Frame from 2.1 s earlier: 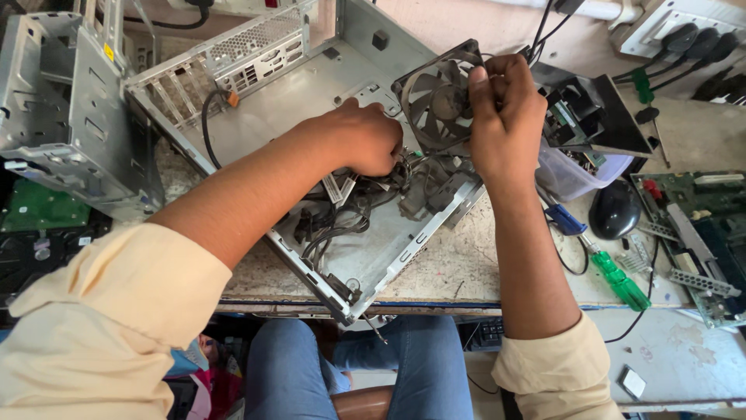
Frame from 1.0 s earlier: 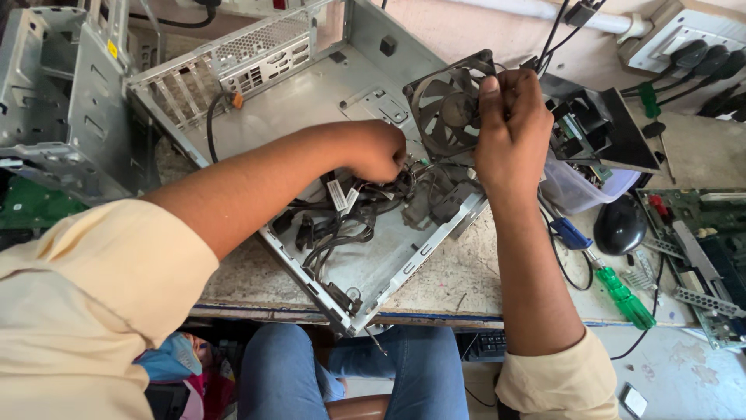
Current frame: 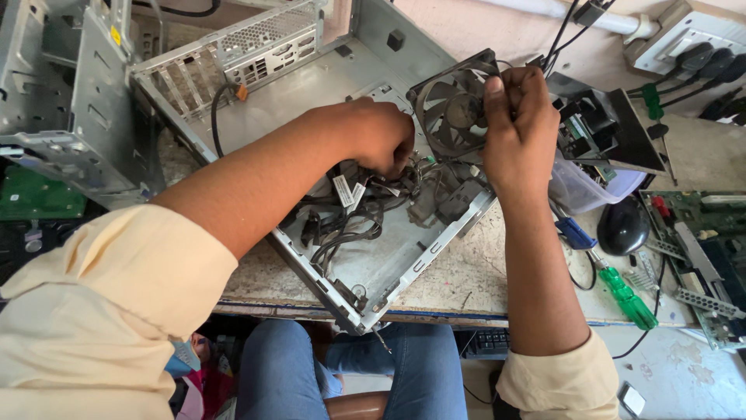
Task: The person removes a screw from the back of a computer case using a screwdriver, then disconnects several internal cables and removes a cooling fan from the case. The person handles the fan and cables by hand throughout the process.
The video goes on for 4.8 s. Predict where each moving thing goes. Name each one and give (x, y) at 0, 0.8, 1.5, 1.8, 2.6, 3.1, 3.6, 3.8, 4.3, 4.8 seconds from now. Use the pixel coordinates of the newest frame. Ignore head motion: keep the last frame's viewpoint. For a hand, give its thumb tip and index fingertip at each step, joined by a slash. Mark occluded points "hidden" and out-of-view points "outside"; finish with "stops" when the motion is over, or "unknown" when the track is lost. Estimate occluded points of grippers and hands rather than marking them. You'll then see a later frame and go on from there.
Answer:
open gray metal computer case: (335, 145) (335, 145) (335, 145) (319, 124) (396, 208) (363, 203) (348, 222) (321, 209) (352, 256) (403, 266)
black cooling fan: (459, 108) (451, 115) (420, 195) (398, 207) (424, 336) (341, 329) (278, 327) (269, 302) (268, 340) (276, 299)
bundle of black cables: (356, 209) (358, 208) (345, 212) (337, 216) (357, 319) (269, 296) (211, 288) (203, 261) (238, 287) (305, 256)
left hand: (385, 172)/(390, 165) (393, 178)/(392, 161) (405, 60)/(395, 71) (394, 308)/(374, 306) (348, 374)/(308, 398) (141, 298)/(155, 271) (132, 279)/(136, 260) (217, 309)/(206, 305) (209, 310)/(174, 314) (234, 212)/(217, 235)
right hand: (494, 80)/(499, 90) (480, 82)/(486, 85) (427, 190)/(450, 149) (443, 142)/(479, 158) (480, 326)/(508, 329) (386, 409)/(385, 375) (471, 370)/(475, 328) (447, 298)/(462, 287) (433, 388)/(452, 403) outside

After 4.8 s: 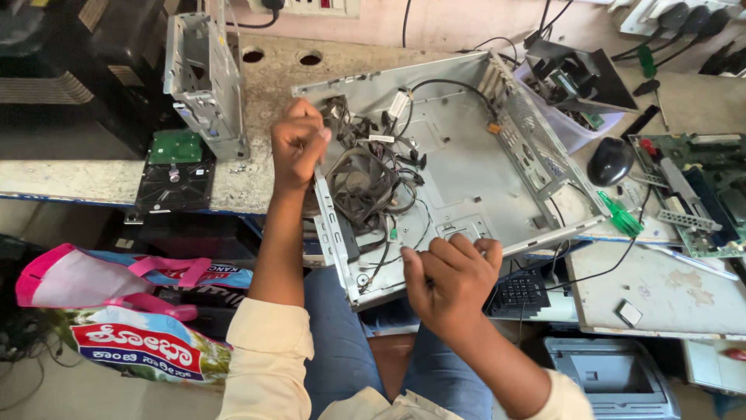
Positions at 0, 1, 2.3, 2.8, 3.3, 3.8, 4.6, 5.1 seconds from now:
black cooling fan: (359, 183) (361, 117) (353, 96) stops
bundle of black cables: (375, 157) (379, 160) (389, 179) (390, 180) (388, 181) (388, 180) (389, 178) (387, 174)
left hand: (329, 136)/(315, 157) (336, 134)/(333, 95) (380, 140)/(350, 60) (378, 142)/(349, 64) (378, 145)/(349, 66) stops
right hand: (404, 247)/(421, 272) (386, 102)/(375, 94) (403, 196)/(398, 194) (399, 178)/(397, 178) (404, 196)/(402, 184) (396, 184)/(402, 182) (408, 179)/(405, 175) (394, 181)/(389, 181)

